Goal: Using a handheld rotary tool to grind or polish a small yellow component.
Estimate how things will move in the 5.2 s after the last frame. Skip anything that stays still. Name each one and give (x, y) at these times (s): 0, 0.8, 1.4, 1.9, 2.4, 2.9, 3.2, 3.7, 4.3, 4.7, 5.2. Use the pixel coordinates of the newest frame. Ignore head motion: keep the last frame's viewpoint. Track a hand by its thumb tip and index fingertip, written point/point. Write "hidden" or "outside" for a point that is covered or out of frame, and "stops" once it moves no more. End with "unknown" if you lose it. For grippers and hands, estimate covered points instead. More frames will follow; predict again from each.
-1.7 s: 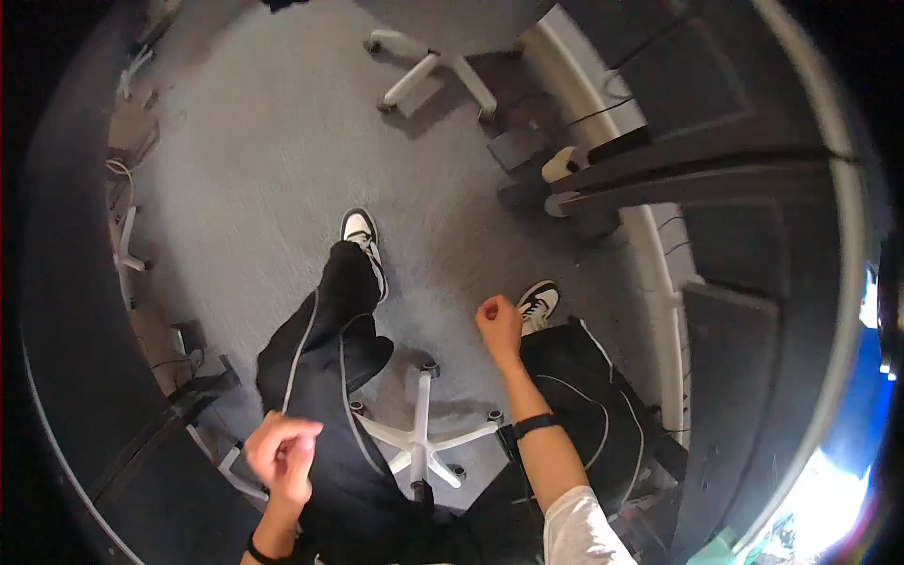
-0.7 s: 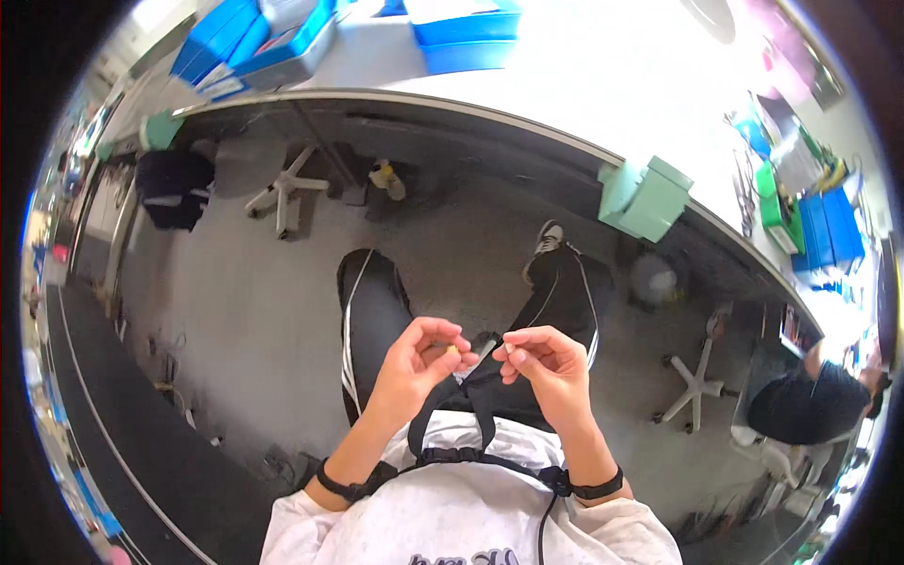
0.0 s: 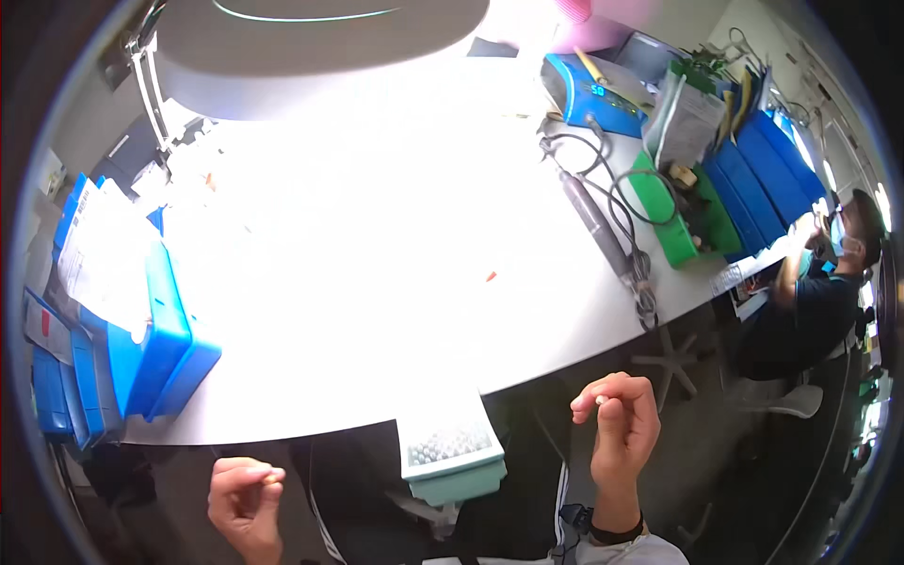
small yellow tooth die: (268, 479) (430, 346) (438, 361) (446, 365) (448, 363) (458, 363) (461, 363) (449, 363) stops
small whitish dental crown: (600, 400) (447, 329) (462, 345) (452, 353) (462, 353) (463, 354) (463, 355) (447, 355) (440, 357) (443, 363) (444, 367)
left hand: (276, 480)/(256, 469) (424, 355)/(416, 326) (440, 372)/(428, 354) (446, 380)/(436, 357) (441, 377)/(433, 356) (448, 374)/(442, 352) (452, 379)/(443, 358) (451, 382)/(434, 346) (438, 371)/(425, 356) (439, 372)/(432, 353) (441, 374)/(432, 359)
right hand: (608, 398)/(598, 395) (448, 335)/(442, 315) (459, 358)/(457, 330) (454, 368)/(460, 339) (460, 364)/(464, 334) (458, 377)/(462, 342) (462, 371)/(465, 341) (457, 368)/(452, 339) (455, 367)/(452, 341) (452, 374)/(451, 340) (452, 374)/(453, 344)

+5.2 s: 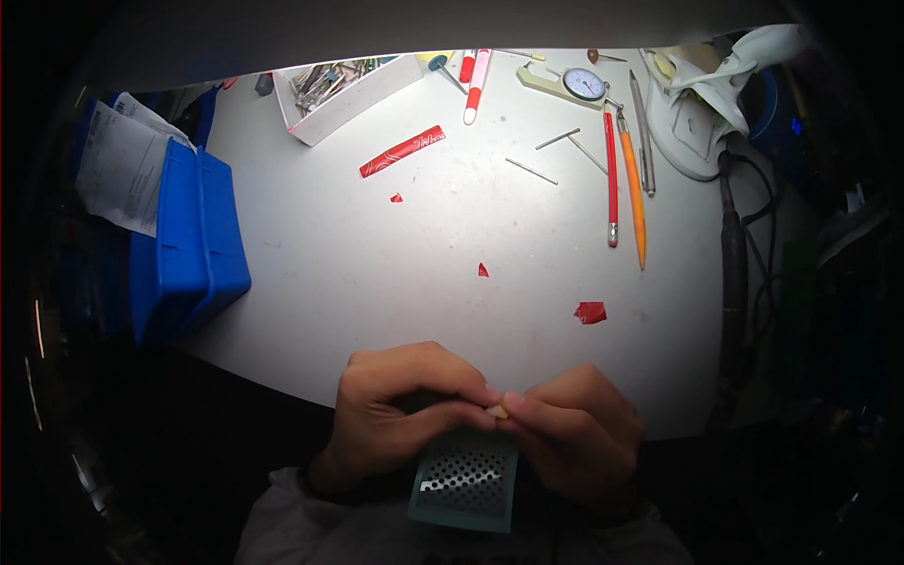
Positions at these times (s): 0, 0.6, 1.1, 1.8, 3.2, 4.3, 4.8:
left hand: (486, 414)/(484, 394) (481, 420)/(485, 397) (488, 414)/(492, 390) (487, 414)/(494, 396) (486, 414)/(484, 384) (498, 392)/(507, 368) (508, 395)/(517, 370)
right hand: (498, 416)/(513, 400) (492, 424)/(513, 404) (499, 421)/(520, 400) (498, 420)/(516, 402) (519, 451)/(549, 414) (552, 399)/(551, 400) (554, 394)/(554, 395)

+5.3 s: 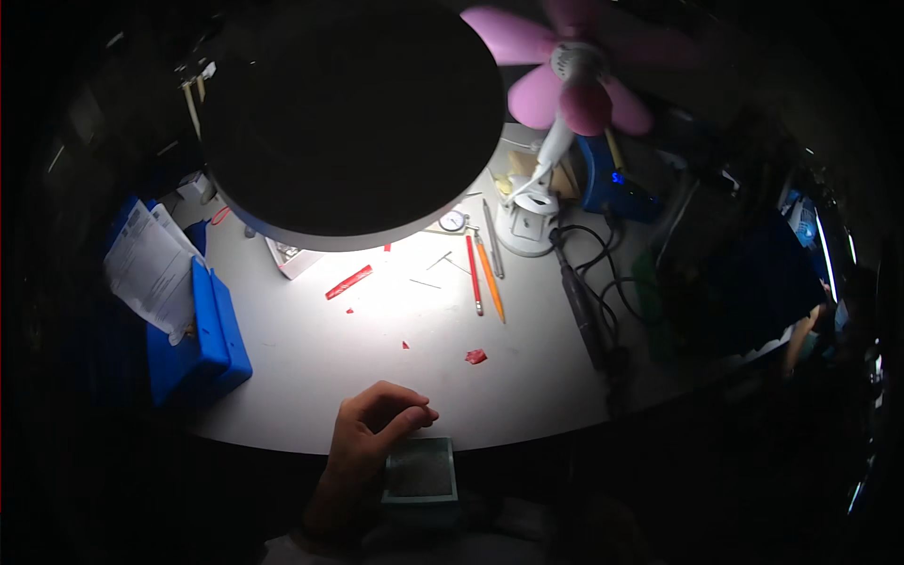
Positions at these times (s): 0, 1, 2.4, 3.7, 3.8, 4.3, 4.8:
handheld rotary tool: (582, 311) (596, 316) (450, 396) (506, 374) (502, 373) (509, 378) (443, 405)
pale yellow tipped polishing bur: hidden hidden hidden hidden hidden (436, 243) (370, 355)
left hand: (422, 414)/(424, 403) (435, 418)/(433, 408) (397, 424)/(382, 406) (433, 236)/(422, 234) (418, 205)/(419, 208) (424, 253)/(420, 254) (373, 367)/(363, 335)
right hand: (574, 526)/(567, 513) (595, 359)/(587, 349) (432, 396)/(431, 395) (542, 368)/(522, 362) (537, 368)/(518, 362) (531, 382)/(518, 361) (466, 439)/(460, 399)

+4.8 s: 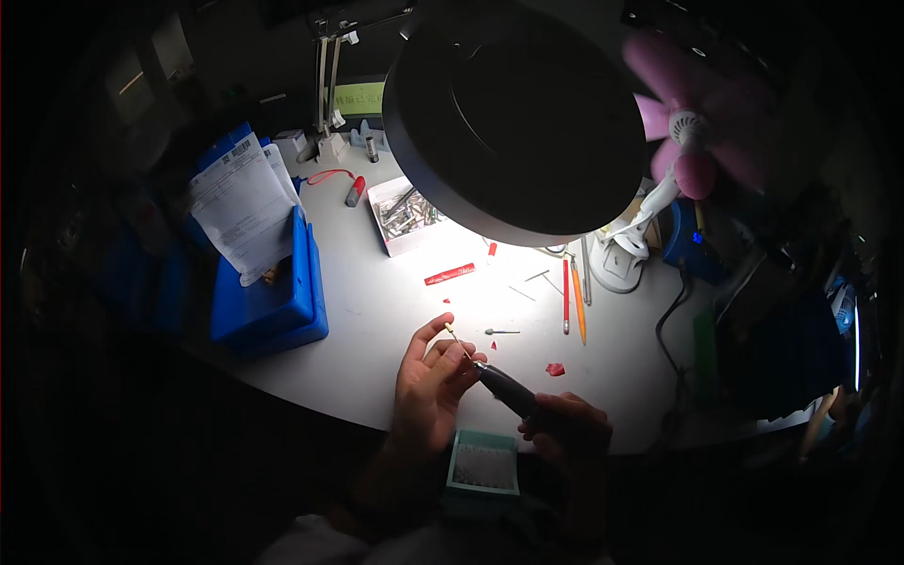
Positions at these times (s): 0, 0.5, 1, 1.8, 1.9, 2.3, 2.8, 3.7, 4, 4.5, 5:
handheld rotary tool: (520, 398) (515, 403) (515, 399) (496, 388) (491, 388) (566, 376) (526, 391) (533, 382) (536, 380) (538, 374) (528, 381)
pale yellow tipped polishing bur: (456, 339) (456, 343) (456, 343) (461, 334) (455, 337) (544, 324) (508, 337) (516, 324) (521, 324) (524, 327) (512, 338)
left hand: (462, 349)/(450, 320) (453, 350)/(445, 323) (455, 346)/(447, 323) (468, 367)/(469, 329) (466, 371)/(467, 329) (492, 406)/(493, 362) (486, 396)/(486, 383) (494, 402)/(489, 391) (493, 402)/(487, 391) (489, 402)/(488, 392) (492, 411)/(491, 403)
right hand: (530, 436)/(536, 397) (531, 448)/(533, 406) (527, 437)/(532, 401) (501, 447)/(499, 395) (491, 450)/(500, 391) (532, 396)/(555, 358) (516, 399)/(511, 375) (509, 404)/(522, 371) (507, 406)/(524, 371) (506, 404)/(524, 370) (493, 417)/(515, 379)

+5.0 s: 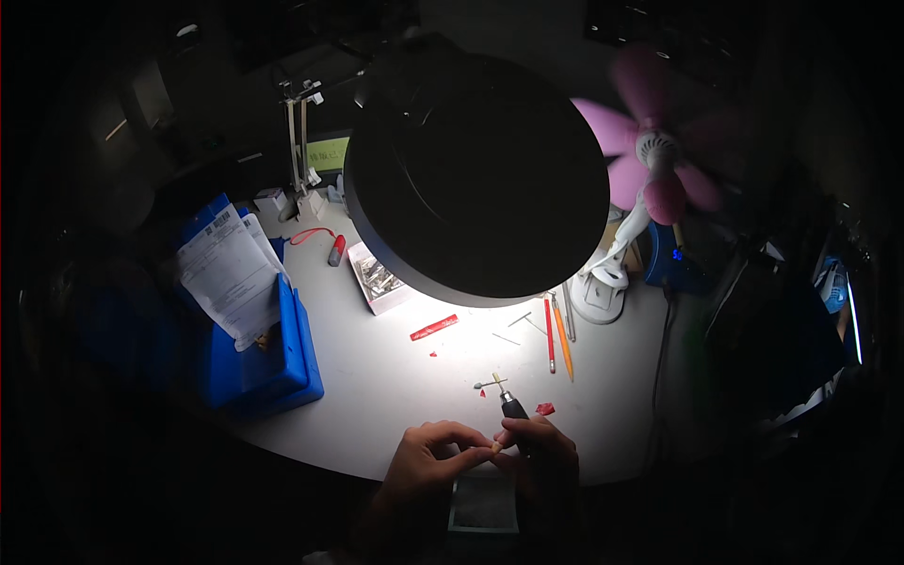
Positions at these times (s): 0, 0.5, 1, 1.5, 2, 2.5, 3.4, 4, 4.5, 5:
small yellow tooth die: (496, 446) (499, 439) (502, 432) (505, 425) (501, 434) hidden hidden hidden hidden (494, 447)
handheld rotary tool: (518, 421) (546, 407) (550, 417) (532, 421) (528, 430) (550, 423) (522, 437) (528, 445) (532, 451) (558, 458)
pale yellow tipped polishing bur: (499, 381) (528, 366) (525, 364) (513, 367) (512, 376) (541, 369) hidden hidden hidden (526, 413)
round swing-arm desk lamp: (476, 177) (490, 172) (437, 201) stops
left hand: (487, 452)/(485, 445) (404, 292)/(434, 254) (327, 397)/(361, 331) unknown
right hand: (488, 457)/(504, 421) (520, 429)/(534, 397) (521, 429)/(532, 397) (507, 434)/(519, 398) (501, 440)/(514, 404) (511, 426)/(526, 390) (486, 425)/(501, 394) (504, 436)/(501, 388) (495, 418)/(500, 396) (523, 454)/(531, 432)

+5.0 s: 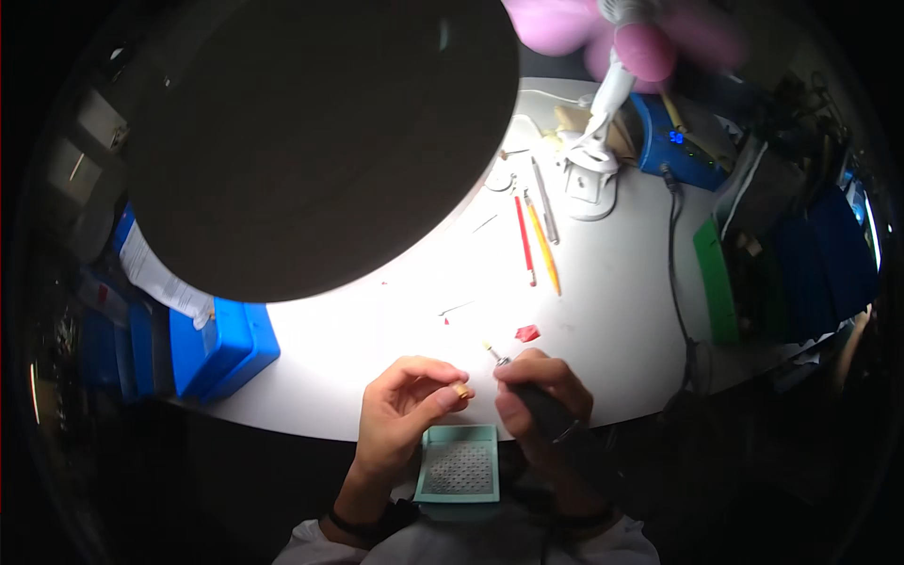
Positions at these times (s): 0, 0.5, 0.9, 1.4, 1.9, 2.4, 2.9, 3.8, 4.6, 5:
handheld rotary tool: (540, 405) (518, 403) (521, 400) (527, 399) (521, 401) (523, 403) (525, 403) (510, 436) stops
pale yellow tipped polishing bur: (492, 349) (470, 347) (473, 337) (483, 336) (482, 338) (485, 336) (485, 337) (466, 382) stops
left hand: (449, 393)/(447, 374) (456, 406)/(462, 389) (451, 398)/(457, 378) (455, 403)/(461, 383) (454, 402)/(459, 381) (458, 403)/(469, 380) (461, 401)/(469, 381) (450, 388)/(458, 370) stops
right hand: (494, 403)/(500, 374) (470, 410)/(474, 369) (467, 403)/(477, 360) (474, 404)/(483, 364) (475, 405)/(481, 367) (473, 405)/(482, 363) (474, 403)/(484, 366) (479, 431)/(460, 418) stops

